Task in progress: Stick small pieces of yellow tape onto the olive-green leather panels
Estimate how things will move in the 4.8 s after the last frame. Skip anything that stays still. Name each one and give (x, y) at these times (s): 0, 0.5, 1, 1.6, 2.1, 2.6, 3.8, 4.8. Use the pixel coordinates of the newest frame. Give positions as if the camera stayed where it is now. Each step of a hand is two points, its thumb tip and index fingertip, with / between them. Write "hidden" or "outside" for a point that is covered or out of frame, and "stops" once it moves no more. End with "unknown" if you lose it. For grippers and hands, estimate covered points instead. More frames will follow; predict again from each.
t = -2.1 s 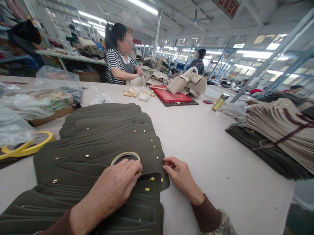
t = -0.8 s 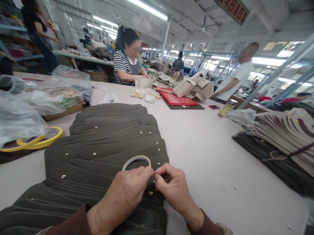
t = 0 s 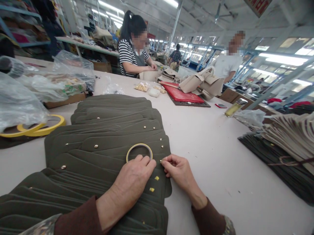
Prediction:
yellow tape roll: (139, 155) (139, 156) (140, 155) (145, 159) (145, 158) (149, 161) (145, 161) (145, 157)
small yellow tape piece: hidden hidden hidden hidden hidden (164, 165) (168, 173) (168, 178)
left hand: (148, 168)/(150, 172) (146, 169)/(150, 172) (147, 167)/(151, 172) (155, 172)/(161, 161) (155, 169)/(156, 176) (159, 174)/(160, 180) (150, 175)/(156, 180) (153, 170)/(155, 173)
right hand: (163, 162)/(162, 165) (164, 161)/(164, 161) (162, 163)/(160, 167) (164, 169)/(160, 169) (163, 169)/(161, 172) (168, 162)/(168, 164) (172, 175)/(169, 178) (169, 174)/(173, 186)

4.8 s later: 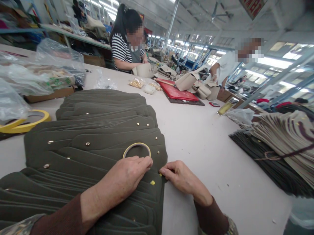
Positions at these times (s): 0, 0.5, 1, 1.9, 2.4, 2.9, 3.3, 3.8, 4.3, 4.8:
yellow tape roll: (137, 154) (141, 157) (141, 158) (131, 152) (129, 149) (126, 146) (139, 154) (139, 155) (134, 150) (130, 150)
small yellow tape piece: hidden hidden hidden (158, 155) (159, 155) (159, 164) (159, 172) stops
left hand: (145, 167)/(147, 170) (148, 169)/(155, 166) (150, 172)/(157, 165) (139, 164)/(143, 167) (137, 160)/(141, 162) (134, 156)/(138, 159) (146, 167)/(155, 161) (147, 166)/(150, 169) (141, 164)/(147, 166) (135, 161)/(142, 165)
right hand: (162, 171)/(165, 182) (164, 162)/(160, 160) (158, 170)/(154, 170) (160, 154)/(160, 158) (161, 154)/(162, 153) (158, 161)/(156, 164) (163, 160)/(160, 157) (158, 166)/(154, 170) (166, 152)/(165, 154) (162, 156)/(162, 160)

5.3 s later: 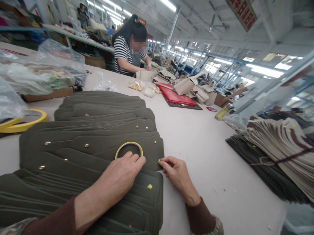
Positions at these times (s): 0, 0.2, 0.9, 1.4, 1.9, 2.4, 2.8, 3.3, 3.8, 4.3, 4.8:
yellow tape roll: (129, 153) (130, 156) (127, 156) (136, 157) (136, 158) (139, 161) (130, 156) (127, 153) (122, 143) (130, 155) (125, 152)
small yellow tape piece: (159, 161) (160, 163) (161, 170) (161, 176) (161, 176) (161, 176) (161, 176) (161, 176) (161, 176) hidden hidden
small yellow tape piece: hidden hidden hidden hidden hidden (158, 158) (157, 155) (157, 154) (159, 181) (161, 219) (161, 219)
olive-green leather panel: (121, 149) (121, 149) (121, 149) (121, 149) (121, 149) (121, 149) (121, 149) (121, 149) (121, 149) (123, 154) (125, 155)
left hand: (134, 166)/(139, 171) (135, 169)/(139, 175) (135, 168)/(137, 174) (145, 169)/(152, 164) (143, 172)/(148, 171) (147, 172)/(147, 179) (135, 168)/(141, 170) (135, 164)/(139, 167) (130, 153)/(138, 154) (136, 165)/(140, 169) (139, 161)/(140, 164)
right hand: (161, 162)/(160, 164) (160, 160)/(157, 162) (163, 167)/(161, 169) (162, 169)/(159, 171) (154, 171)/(149, 175) (157, 158)/(157, 161) (158, 154)/(157, 158) (160, 152)/(160, 154) (158, 152)/(154, 155) (161, 153)/(159, 147) (162, 160)/(160, 154)

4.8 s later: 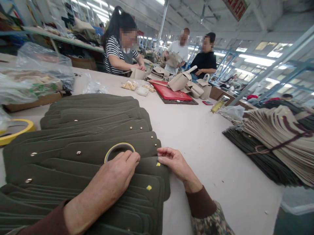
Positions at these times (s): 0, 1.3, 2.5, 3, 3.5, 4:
yellow tape roll: (120, 155) (114, 158) (125, 162) (124, 160) (119, 159) (120, 159)
olive-green leather panel: (118, 159) (157, 205) stops
left hand: (135, 163)/(137, 166) (126, 169)/(129, 174) (136, 169)/(135, 177) (135, 170)/(136, 173) (128, 173)/(133, 174) (129, 171)/(133, 174)
right hand: (158, 159)/(157, 153) (149, 146)/(151, 141) (146, 170)/(144, 173) (148, 163)/(149, 166) (146, 166)/(145, 170) (147, 167)/(145, 170)

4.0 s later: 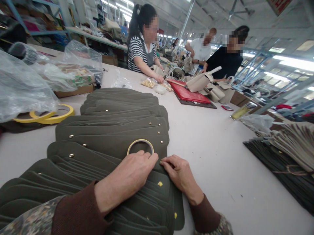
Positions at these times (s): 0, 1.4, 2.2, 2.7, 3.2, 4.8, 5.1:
yellow tape roll: (140, 150) (143, 150) (136, 146) (135, 148) (130, 149) (141, 144) (138, 142)
small yellow tape piece: hidden hidden (161, 152) (161, 152) hidden (161, 165) (161, 165)
left hand: (148, 163)/(151, 167) (152, 161)/(152, 167) (144, 158)/(148, 160) (142, 160)/(147, 161) (139, 155)/(145, 157) (142, 157)/(143, 159) (146, 154)/(148, 157)
right hand: (163, 163)/(161, 165) (161, 163)/(158, 165) (163, 151)/(162, 155) (163, 153)/(163, 156) (160, 161)/(158, 163) unknown

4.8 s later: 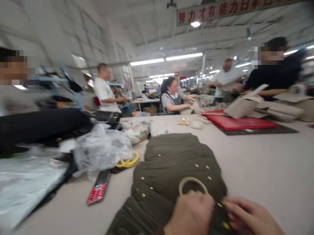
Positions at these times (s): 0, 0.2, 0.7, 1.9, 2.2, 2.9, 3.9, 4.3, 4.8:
yellow tape roll: (193, 189) (189, 186) (190, 188) (189, 182) (188, 180) (193, 190) (186, 185) stops
small yellow tape piece: hidden (227, 206) (218, 203) hidden hidden hidden (223, 223) stops

